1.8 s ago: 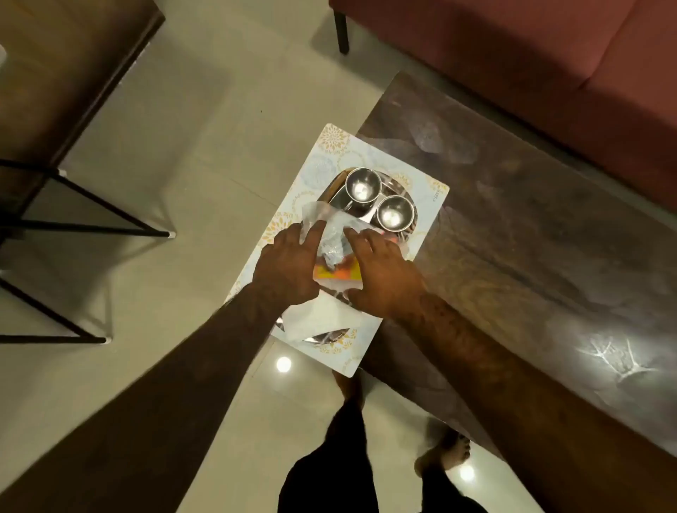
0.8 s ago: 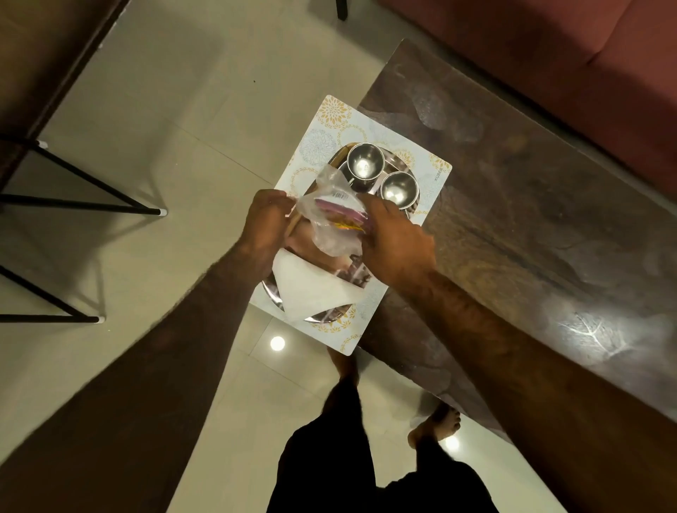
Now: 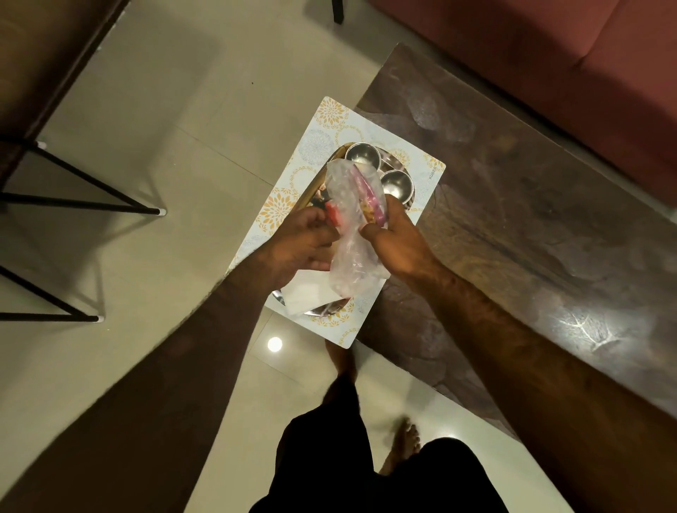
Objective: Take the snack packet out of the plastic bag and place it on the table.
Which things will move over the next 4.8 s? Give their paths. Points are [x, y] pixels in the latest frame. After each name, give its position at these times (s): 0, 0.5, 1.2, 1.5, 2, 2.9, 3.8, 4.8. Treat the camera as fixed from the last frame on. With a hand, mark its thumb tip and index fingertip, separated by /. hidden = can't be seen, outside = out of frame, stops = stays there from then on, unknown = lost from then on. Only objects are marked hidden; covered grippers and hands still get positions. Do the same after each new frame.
clear plastic bag with red zip: [353, 224] [351, 225] [349, 221] [341, 222] [370, 218] [356, 242] [362, 238] [370, 212]
orange snack packet: hidden hidden hidden hidden [363, 225] [345, 237] [350, 226] [457, 259]
pink and green snack packet: [368, 199] [372, 200] hidden hidden hidden hidden hidden [373, 221]
left hand: [343, 234]/[341, 227] [343, 227]/[344, 210] [322, 193]/[312, 178] [332, 166]/[322, 169] [333, 185]/[329, 175] [331, 187]/[334, 182] [335, 175]/[336, 171] [323, 150]/[322, 149]
right hand: [362, 226]/[369, 196] [359, 223]/[380, 189] [390, 194]/[400, 174] [393, 205]/[387, 185] [364, 252]/[375, 203] [350, 239]/[356, 206] [359, 229]/[358, 211] [470, 289]/[461, 281]

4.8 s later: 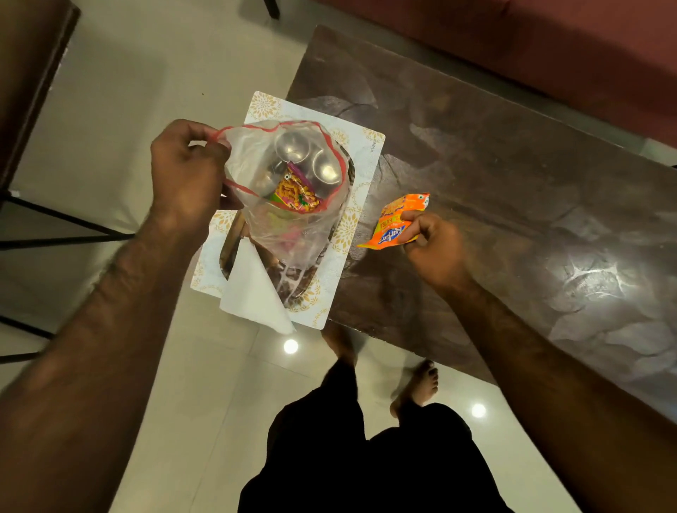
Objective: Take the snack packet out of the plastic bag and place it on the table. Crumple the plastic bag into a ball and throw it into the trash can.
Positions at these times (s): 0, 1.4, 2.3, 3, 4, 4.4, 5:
clear plastic bag with red zip: [288, 190] [282, 182] [267, 210] [271, 192] [277, 188] [266, 198] [344, 249]
orange snack packet: [396, 222] [370, 213] stops
pink and green snack packet: [293, 199] [275, 216] [268, 185] [374, 267] [357, 255] stops
left hand: [223, 140]/[224, 138] [245, 170]/[234, 146] [225, 161]/[214, 140] [213, 164]/[202, 148] [251, 165]/[238, 135] [254, 200]/[263, 168] [336, 199]/[370, 196]
right hand: [413, 248]/[401, 242] [280, 205]/[279, 198] [263, 215]/[282, 173] [361, 265]/[362, 264] [275, 229]/[316, 166] [264, 233]/[286, 153] [320, 206]/[345, 159]

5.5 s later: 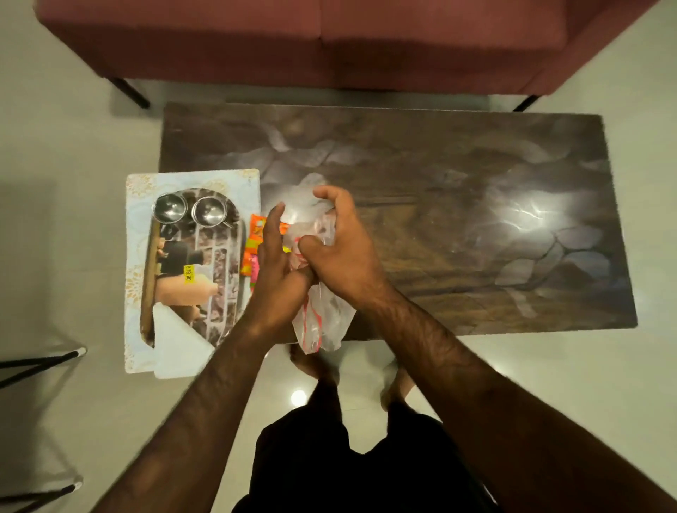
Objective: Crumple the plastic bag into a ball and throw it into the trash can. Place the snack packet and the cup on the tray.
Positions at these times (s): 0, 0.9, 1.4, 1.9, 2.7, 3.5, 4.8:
clear plastic bag with red zip: [313, 259] [630, 318] [661, 283] outside outside outside hidden
left hand: [316, 260]/[304, 215] [640, 290]/[657, 302] [674, 248]/[656, 260] [655, 229]/outside outside outside [328, 286]/[322, 273]
right hand: [305, 243]/[318, 192] [653, 278]/[630, 287] outside/[653, 256] outside outside outside [355, 279]/[341, 254]

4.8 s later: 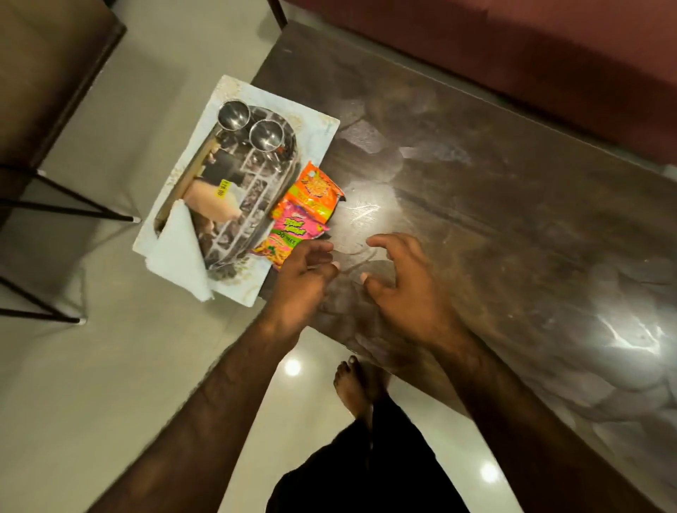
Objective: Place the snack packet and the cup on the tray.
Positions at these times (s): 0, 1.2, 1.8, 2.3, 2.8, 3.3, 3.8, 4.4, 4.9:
orange snack packet: [313, 193] [313, 193] [313, 193] [299, 194] [286, 194] [214, 182] [179, 162] stops
pink and green snack packet: [290, 233] [283, 226] [199, 168] [189, 161] [165, 146] [158, 146] [140, 132] stops
white floral tray liner: [235, 190] [235, 190] [235, 190] [235, 190] [235, 190] [235, 190] [235, 190] [233, 175] [233, 172]
left hand: [330, 266]/[331, 249] [265, 233]/[261, 217] [203, 180]/[203, 176] [202, 171]/[192, 163] [193, 183]/[191, 167] [173, 180]/[175, 167] [168, 180]/[173, 172] [178, 184]/[172, 176] [183, 179]/[176, 177]
right hand: [363, 275]/[363, 240] [283, 227]/[298, 224] [257, 197]/[273, 193] [294, 186]/[314, 195] [298, 193]/[311, 193] [250, 200]/[260, 189] [276, 189]/[279, 193] [272, 208]/[275, 197] [259, 209]/[267, 204]

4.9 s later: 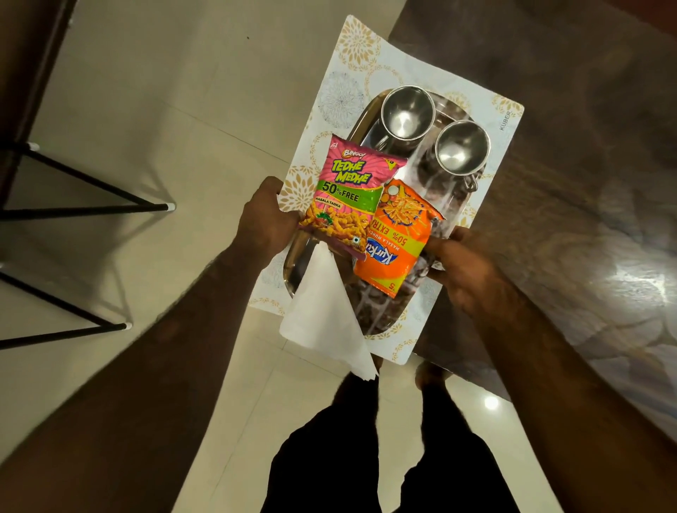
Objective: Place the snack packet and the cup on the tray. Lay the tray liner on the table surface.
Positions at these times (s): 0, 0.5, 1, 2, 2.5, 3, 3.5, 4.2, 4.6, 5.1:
white floral tray liner: [381, 193] [373, 205] [313, 181] [233, 171] [245, 147] [331, 219] [457, 273] [575, 293] [655, 312] [661, 283]
steel serving tray: [383, 212] [381, 217] [411, 223] [428, 234] [423, 229] stops
left hand: [304, 201]/[286, 193] [294, 211]/[292, 200] [241, 203]/[248, 184] [91, 186]/[93, 147] outside [105, 192]/[142, 156] [252, 307]/[255, 263] [603, 318]/[594, 270] outside outside
right hand: [414, 242]/[423, 234] [424, 249]/[430, 231] [445, 251]/[441, 238] [479, 249]/[485, 239] [565, 161]/[592, 65] [664, 149]/outside outside outside outside outside

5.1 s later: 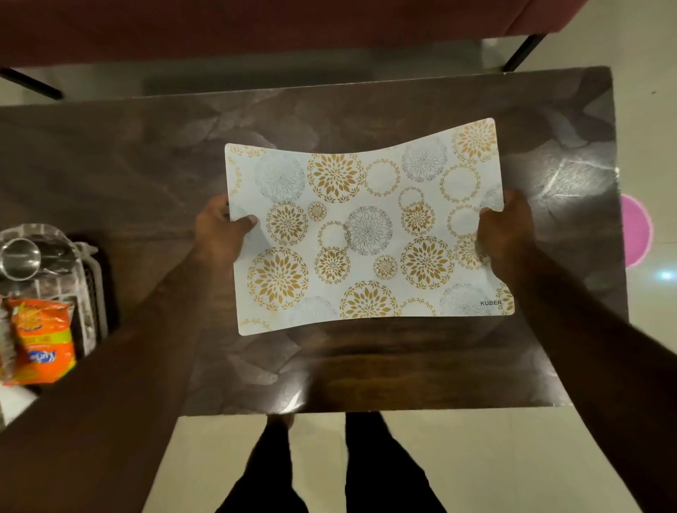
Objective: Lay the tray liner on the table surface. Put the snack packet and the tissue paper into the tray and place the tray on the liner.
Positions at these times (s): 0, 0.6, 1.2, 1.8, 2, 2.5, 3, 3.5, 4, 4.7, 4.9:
white floral tray liner: [367, 231] [391, 220] [391, 212] [403, 199] stops
steel serving tray: [42, 307] [42, 307] [42, 307] [42, 307] [42, 307] [42, 307] [42, 307] [66, 318] [77, 306] [136, 314] [136, 311]
white perforated plastic basket: [95, 291] [95, 291] [95, 291] [95, 291] [95, 291] [95, 291] [83, 301] [73, 310] [65, 317] [62, 325] [34, 333]
left hand: [253, 215]/[249, 201] [295, 204]/[262, 175] [345, 258]/[325, 193] [286, 260]/[274, 204] [225, 282]/[209, 225] [0, 387]/outside outside [3, 378]/[15, 359] [10, 381]/[5, 366] outside outside
right hand: [489, 216]/[486, 200] [494, 204]/[530, 170] [437, 224]/[475, 177] [406, 236]/[420, 189] [343, 249]/[351, 201] [135, 334]/[132, 293] [91, 342]/[99, 318] [100, 330]/[104, 317] [115, 321]/[113, 307] [173, 329]/[176, 317] [169, 324]/[178, 312]

